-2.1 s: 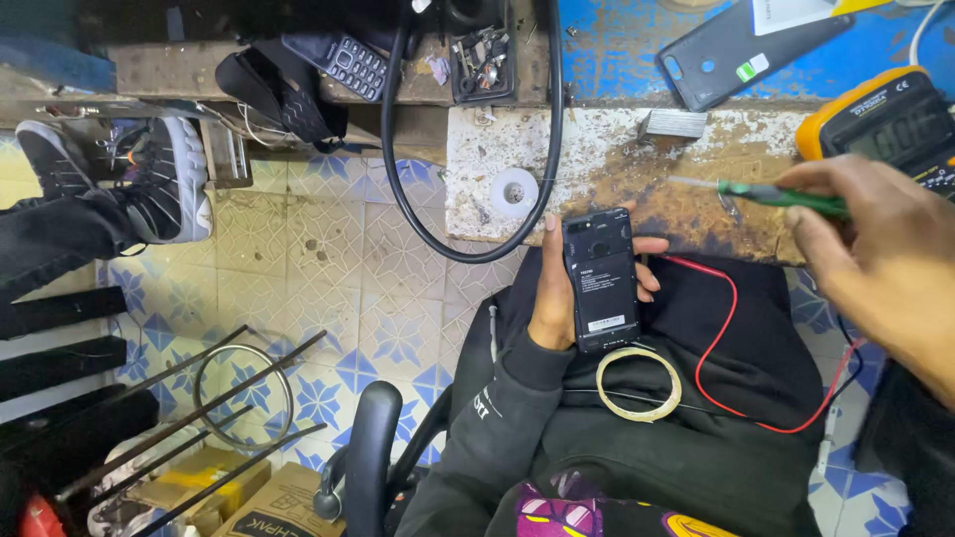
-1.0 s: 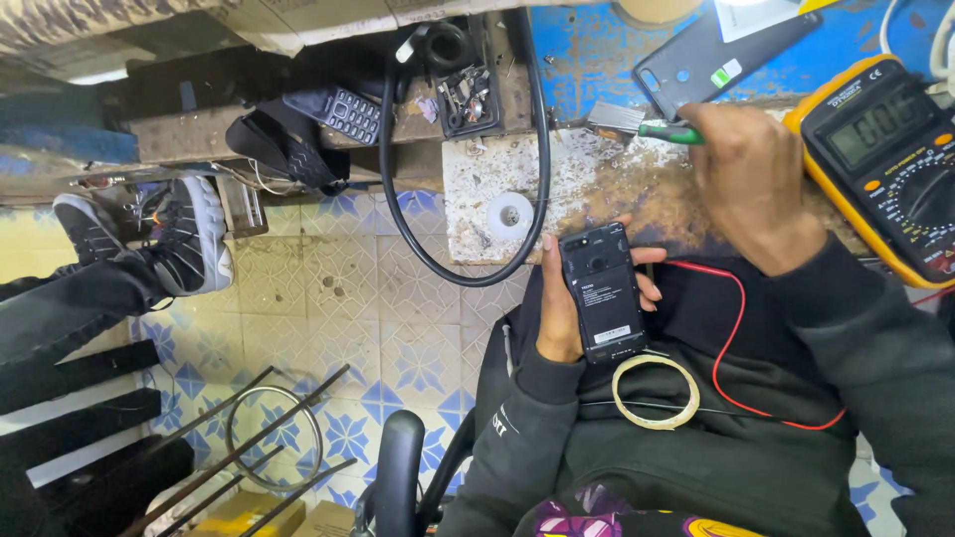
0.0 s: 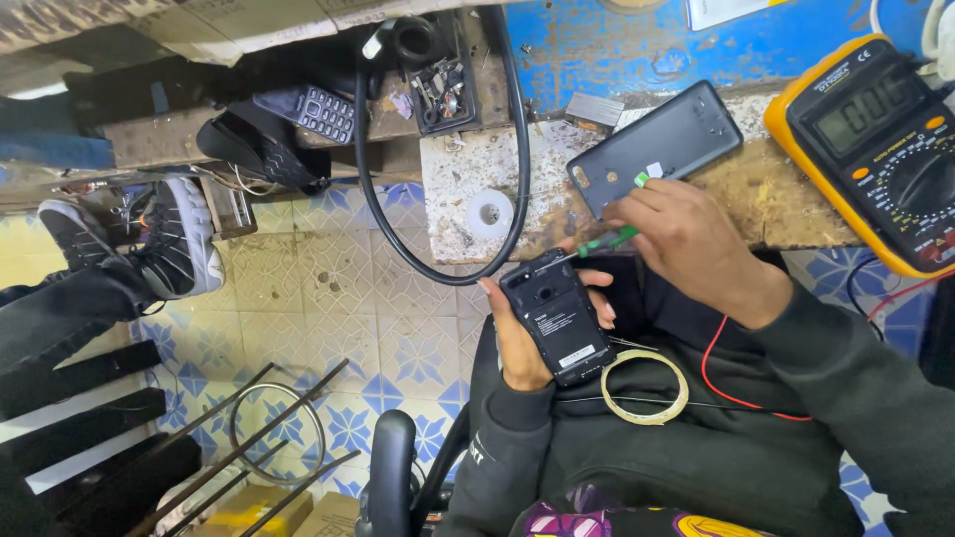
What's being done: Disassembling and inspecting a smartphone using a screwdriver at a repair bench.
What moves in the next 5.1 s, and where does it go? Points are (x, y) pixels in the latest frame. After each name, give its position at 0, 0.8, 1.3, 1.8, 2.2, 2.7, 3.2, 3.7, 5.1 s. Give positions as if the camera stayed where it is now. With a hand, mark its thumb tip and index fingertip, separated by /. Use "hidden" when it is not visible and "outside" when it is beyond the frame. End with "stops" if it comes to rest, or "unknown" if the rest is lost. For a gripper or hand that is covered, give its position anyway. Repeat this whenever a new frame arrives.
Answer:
black smartphone: (557, 318) (572, 304) stops
green-handled screwdriver: (609, 239) (789, 186) (814, 206) (674, 291) (660, 272) (637, 270) (631, 271) (628, 267) (623, 248)
left hand: (480, 284)/(575, 245) (501, 266)/(595, 234) (502, 258)/(593, 228) (504, 256)/(596, 226) (502, 259)/(598, 227) (507, 255)/(599, 228) stops
right hand: (615, 228)/(618, 222) (820, 211)/(816, 201) (857, 228)/(846, 209) (711, 293)/(705, 287) (697, 280)/(692, 267) (669, 275)/(665, 266) (661, 276)/(655, 266) (659, 264)/(650, 259) (651, 235)/(644, 236)

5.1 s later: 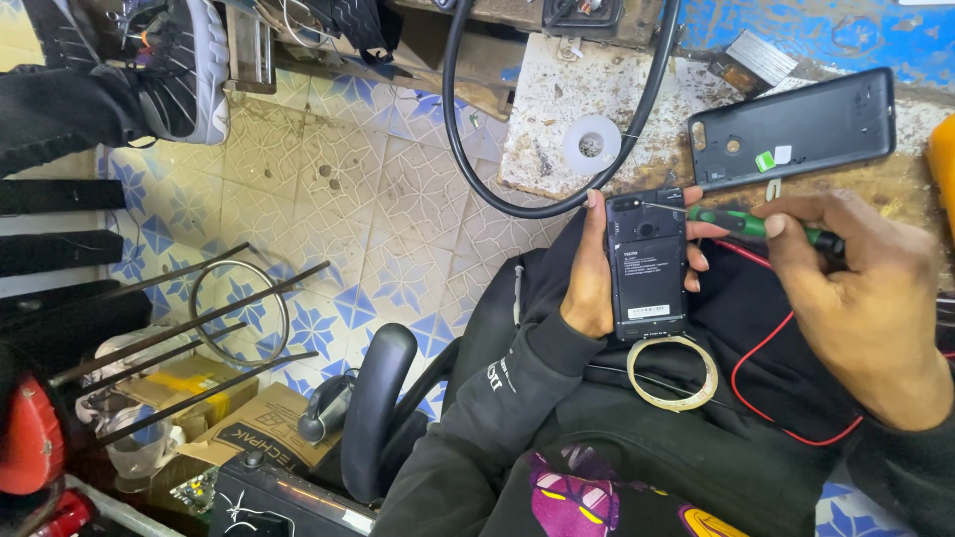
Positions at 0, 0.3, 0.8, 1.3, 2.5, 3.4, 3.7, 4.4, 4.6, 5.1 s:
green-handled screwdriver: (740, 222) (732, 222) (683, 212) (698, 205) (685, 195) outside outside (933, 227) (826, 267) (789, 275)
left hand: (590, 191)/(702, 193) (592, 192)/(700, 192) (591, 196)/(693, 194) (591, 196)/(690, 192) (591, 197)/(703, 240) (601, 198)/(703, 192) stops
right hand: (784, 217)/(771, 215) (755, 226)/(749, 215) (736, 231)/(722, 236) (671, 225)/(777, 225) (743, 212)/(725, 201) outside outside outside (862, 277)/(881, 275) (819, 277)/(829, 279)

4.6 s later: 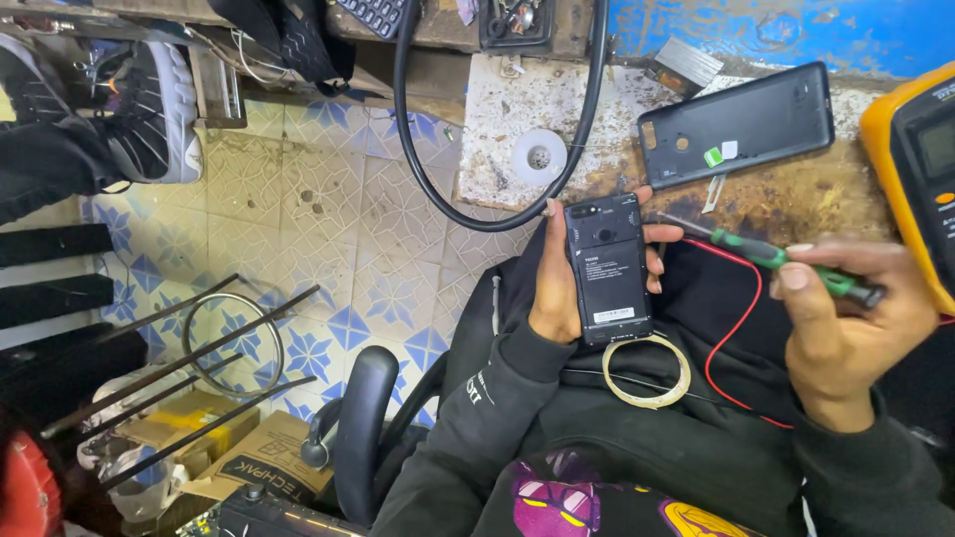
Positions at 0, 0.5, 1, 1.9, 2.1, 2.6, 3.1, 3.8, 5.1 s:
green-handled screwdriver: (766, 255) (735, 265) (734, 265) (690, 250) (684, 249) (684, 248) (682, 247) (686, 240) (753, 253)
right hand: (798, 262)/(817, 258) (761, 265)/(772, 266) (760, 265)/(772, 266) (684, 272)/(714, 259) (663, 265)/(742, 280) (685, 264)/(711, 246) (655, 256)/(741, 273) (666, 245)/(749, 256) (785, 274)/(755, 242)

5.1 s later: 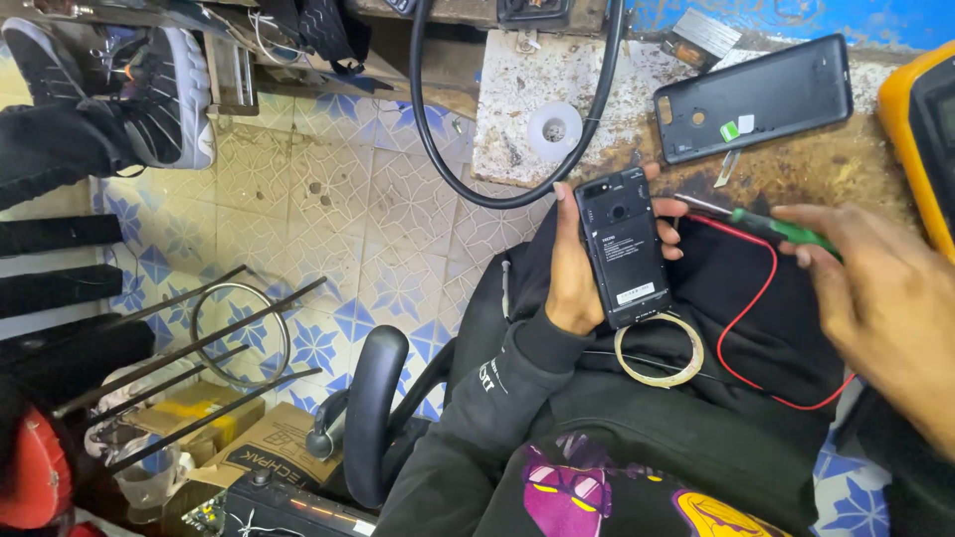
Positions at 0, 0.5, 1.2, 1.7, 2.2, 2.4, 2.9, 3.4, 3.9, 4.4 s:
black smartphone: (622, 246) (686, 273) (726, 290) (730, 294) (733, 294) (735, 294) (738, 296) (735, 293) stops
green-handled screwdriver: (776, 228) (768, 336) (845, 307) (846, 302) (850, 298) (852, 299) (854, 299) (850, 288) (839, 278) (841, 278)
left hand: (557, 188)/(657, 167) (645, 226)/(656, 202) (748, 303)/(734, 248) (752, 311)/(741, 249) (755, 311)/(741, 253) (757, 312)/(745, 249) (758, 314)/(746, 254) (760, 310)/(743, 246) (757, 304)/(733, 241) (750, 296)/(738, 238)
right hand: (808, 250)/(778, 218) (716, 327)/(723, 298) (793, 295)/(785, 289) (793, 298)/(783, 300) (794, 298)/(791, 304) (795, 299)/(792, 307) (799, 303)/(793, 309) (796, 299)/(795, 301) (792, 295)/(788, 291) (797, 294)/(793, 288)

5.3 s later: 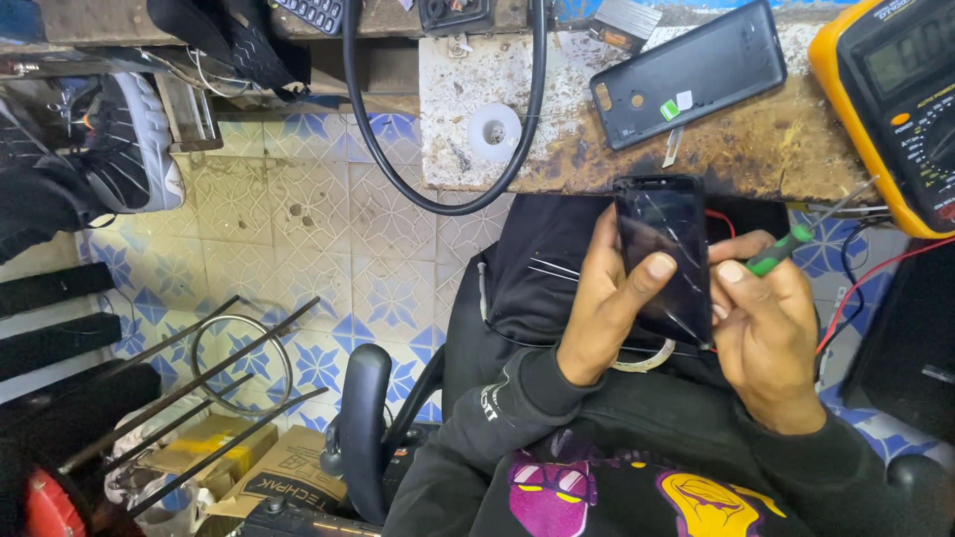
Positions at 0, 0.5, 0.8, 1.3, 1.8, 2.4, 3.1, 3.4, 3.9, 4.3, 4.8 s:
black smartphone: (664, 261) (603, 247) (590, 223) (587, 211) (587, 213) (629, 189) (621, 186) (605, 188) (607, 196) stops
green-handled screwdriver: (777, 252) (723, 225) (852, 152) (812, 138) (819, 141) (795, 163) (793, 181) (759, 281) (719, 295) (705, 293) (704, 292)
left hand: (665, 259)/(650, 199) (574, 217)/(629, 166) (536, 208)/(621, 142) (539, 192)/(619, 131) (539, 195)/(618, 132) (625, 167)/(683, 107) (593, 157)/(668, 104) (529, 169)/(652, 101) (536, 170)/(657, 111) (544, 171)/(661, 116) (546, 170)/(662, 118)
right hand: (727, 268)/(714, 259) (740, 253)/(709, 201) (872, 182)/(885, 175) (839, 149)/(848, 143) (851, 147)/(860, 144) (825, 178)/(838, 170) (819, 193)/(836, 190) (799, 306)/(812, 290) (749, 318)/(756, 295) (736, 314)/(740, 295) (733, 312)/(738, 295)

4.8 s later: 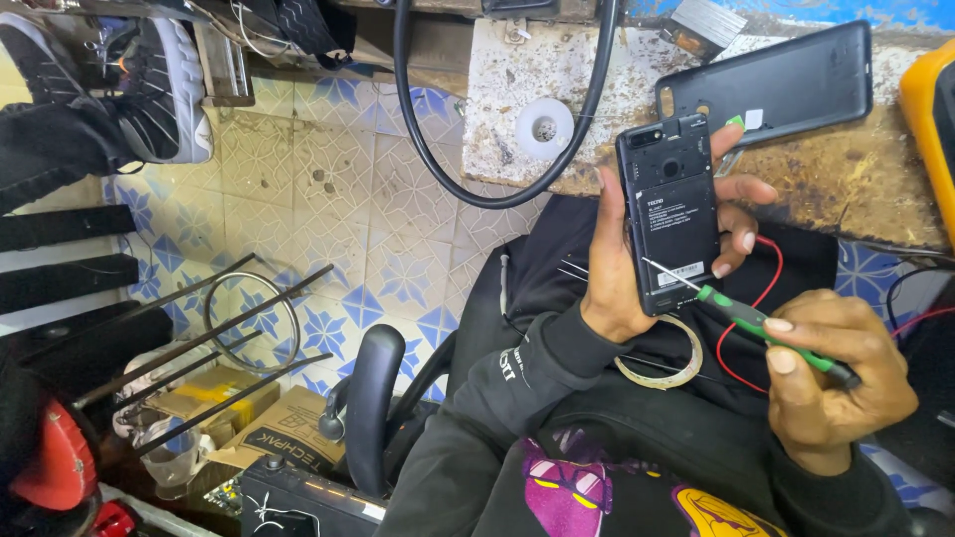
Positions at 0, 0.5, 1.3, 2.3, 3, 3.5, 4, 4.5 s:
black smartphone: (668, 213) (671, 213) (681, 221) (681, 231) (695, 244) (709, 257) stops
green-handled screwdriver: (751, 321) (757, 321) (763, 338) (771, 332) (753, 355) (745, 378) (741, 362) (745, 366)
left hand: (602, 173)/(737, 132) (611, 173)/(733, 132) (649, 181)/(730, 147) (645, 187)/(731, 156) (649, 200)/(757, 167) (661, 211)/(790, 182) (657, 215)/(793, 189) (660, 216)/(789, 194)
right hand: (780, 347)/(787, 329) (790, 346)/(797, 331) (769, 363)/(793, 341) (759, 353)/(802, 323) (766, 388)/(779, 367) (723, 401)/(788, 390) (727, 400)/(769, 360) (725, 390)/(789, 391)

